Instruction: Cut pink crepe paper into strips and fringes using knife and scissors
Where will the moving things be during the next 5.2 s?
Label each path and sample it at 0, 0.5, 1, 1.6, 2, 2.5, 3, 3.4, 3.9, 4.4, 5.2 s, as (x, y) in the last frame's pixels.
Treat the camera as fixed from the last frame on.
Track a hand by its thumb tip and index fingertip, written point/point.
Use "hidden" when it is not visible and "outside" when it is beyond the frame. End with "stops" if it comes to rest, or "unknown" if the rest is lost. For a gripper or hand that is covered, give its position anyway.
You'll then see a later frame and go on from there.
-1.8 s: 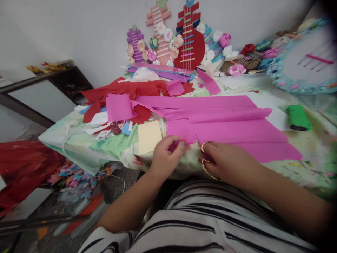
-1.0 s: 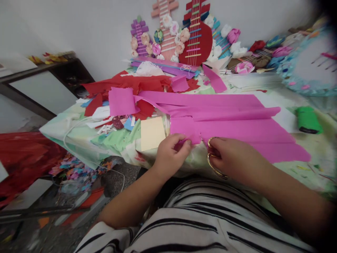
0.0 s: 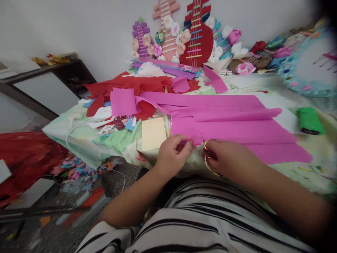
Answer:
gold-handled scissors: (206, 150) (206, 150) (210, 150) (205, 149) (204, 149) (215, 151) (266, 132) (231, 132) (224, 134) (228, 133) (230, 133)
large pink crepe paper sheet: (233, 125) (231, 126) (232, 125) (231, 126) (231, 125) (232, 125) (229, 127) (221, 124) (217, 124) stops
right hand: (207, 154)/(211, 158) (210, 156)/(212, 160) (210, 155)/(215, 159) (207, 154)/(211, 158) (207, 156)/(210, 159) (214, 156)/(223, 161) (305, 70)/(272, 99) (267, 89)/(242, 107) (250, 94)/(231, 115) (259, 91)/(235, 113) (252, 93)/(236, 115)

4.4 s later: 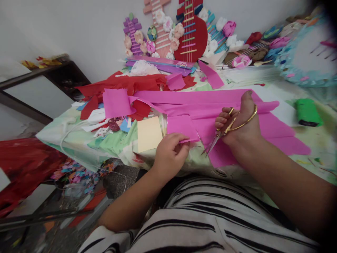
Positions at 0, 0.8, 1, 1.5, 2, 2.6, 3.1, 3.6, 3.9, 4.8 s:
gold-handled scissors: (225, 130) (227, 129) (237, 127) hidden hidden (261, 139) (266, 141) (267, 143) (268, 142) (249, 97)
large pink crepe paper sheet: (213, 121) (213, 121) (216, 122) (228, 124) (230, 124) (225, 124) (226, 125) (227, 125) (227, 125) (231, 128)
left hand: (187, 142)/(190, 142) (187, 143)/(190, 142) (187, 143)/(191, 140) (201, 161)/(209, 153) (202, 163)/(207, 152) (203, 160)/(203, 158) (199, 162)/(201, 162) (203, 166)/(206, 156) (203, 165)/(201, 159) (194, 164)/(201, 151)
right hand: (255, 85)/(231, 109) (248, 87)/(232, 110) (264, 87)/(243, 105) unknown

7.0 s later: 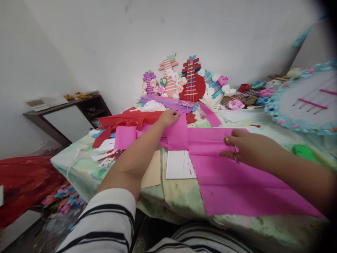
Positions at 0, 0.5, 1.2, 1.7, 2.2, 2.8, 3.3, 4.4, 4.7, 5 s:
gold-handled scissors: (234, 149) (227, 161) (217, 176) (220, 156) (211, 153) (203, 151) (203, 151) (200, 152) (197, 153) (196, 152)
large pink crepe paper sheet: (232, 170) (230, 174) (228, 156) (233, 176) (230, 172) (235, 172) (233, 171) (230, 170) stops
square pink crepe paper piece: (178, 132) (177, 134) (176, 166) (179, 147) (177, 131) (179, 133) (178, 132) (176, 129) stops
left hand: (179, 115)/(177, 117) (173, 120)/(171, 125) (168, 179)/(168, 178) (171, 139)/(174, 138) (174, 114)/(175, 113) (174, 121)/(175, 121) (175, 116)/(177, 116) (173, 111)/(175, 111) stops

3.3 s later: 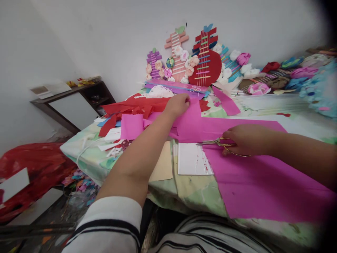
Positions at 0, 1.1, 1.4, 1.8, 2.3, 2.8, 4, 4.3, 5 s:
gold-handled scissors: (220, 143) (217, 145) (213, 145) (212, 145) (207, 145) (203, 146) (262, 132) (283, 127) (217, 135)
large pink crepe paper sheet: (253, 167) (253, 166) (252, 166) (250, 166) (247, 167) (244, 168) (254, 164) (254, 164) (251, 167)
square pink crepe paper piece: (190, 121) (190, 118) (190, 118) (191, 118) (191, 118) (191, 117) (194, 67) (206, 110) (205, 113)
left hand: (187, 102)/(189, 102) (187, 96)/(189, 96) (187, 95)/(189, 96) (186, 95)/(189, 96) (184, 94)/(187, 95) (183, 92)/(185, 93) (184, 68)/(188, 68) (206, 102)/(211, 102) (181, 139)/(180, 142)
right hand: (223, 150)/(230, 147) (216, 151)/(225, 149) (213, 152)/(219, 146) (213, 150)/(223, 147) (206, 152)/(218, 149) (201, 153)/(212, 149) unknown

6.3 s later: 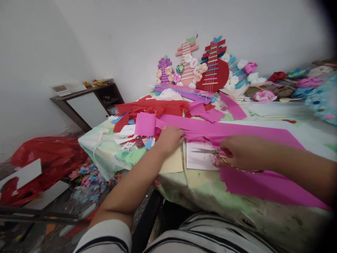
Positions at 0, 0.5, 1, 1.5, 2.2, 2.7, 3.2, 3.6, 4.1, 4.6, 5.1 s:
gold-handled scissors: (219, 153) (209, 143) (210, 143) (221, 129) (222, 132) (230, 131) (231, 131) (233, 131) (235, 129) (235, 130) (238, 130)
large pink crepe paper sheet: (253, 172) (248, 165) (244, 166) (248, 163) stops
thin pink crepe paper scrap: hidden hidden hidden (196, 140) (202, 141) (203, 140) (196, 142) (193, 139) (199, 138) (206, 139) (209, 86)
left hand: (183, 137)/(183, 137) (183, 136)/(182, 138) (177, 135)/(177, 137) (177, 125)/(176, 127) (200, 142)/(198, 141) (199, 139)/(196, 141) (192, 141)/(192, 144) (191, 137)/(190, 139) (198, 135)/(196, 137) (205, 141)/(202, 143) (208, 86)/(207, 90)
right hand: (215, 159)/(232, 156) (201, 149)/(220, 150) (203, 151)/(218, 149) (215, 138)/(226, 134) (219, 136)/(227, 138) (227, 135)/(235, 140) (226, 134)/(235, 140) (228, 133)/(236, 138) (229, 132)/(237, 137) stops

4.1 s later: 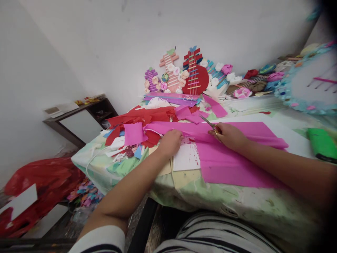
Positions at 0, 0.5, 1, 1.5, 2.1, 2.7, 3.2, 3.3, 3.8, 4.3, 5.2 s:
gold-handled scissors: (214, 128) (214, 128) (217, 128) (280, 77) (253, 122) (215, 132) (194, 132) (194, 131) (185, 128) (184, 126) (178, 128)
large pink crepe paper sheet: (232, 155) (232, 155) (232, 155) (232, 155) (239, 155) (220, 153) (207, 152) (210, 155) stops
thin pink crepe paper scrap: (184, 141) (191, 140) (185, 92) hidden hidden hidden hidden hidden hidden hidden hidden
left hand: (182, 138)/(182, 140) (190, 142)/(189, 145) (184, 92)/(185, 96) (231, 108)/(231, 104) (192, 130)/(189, 121) (172, 128)/(173, 127) (170, 138)/(171, 128) (183, 160)/(179, 145) (187, 175)/(184, 156) (188, 179)/(185, 158) (188, 180)/(185, 158)
right hand: (209, 131)/(218, 135) (209, 131)/(219, 135) (210, 130)/(219, 134) (264, 79)/(262, 96) (239, 125)/(257, 131) (214, 139)/(219, 137) (191, 137)/(198, 137) (191, 136)/(198, 137) (179, 135)/(187, 134) (179, 134)/(188, 132) (173, 138)/(182, 134)

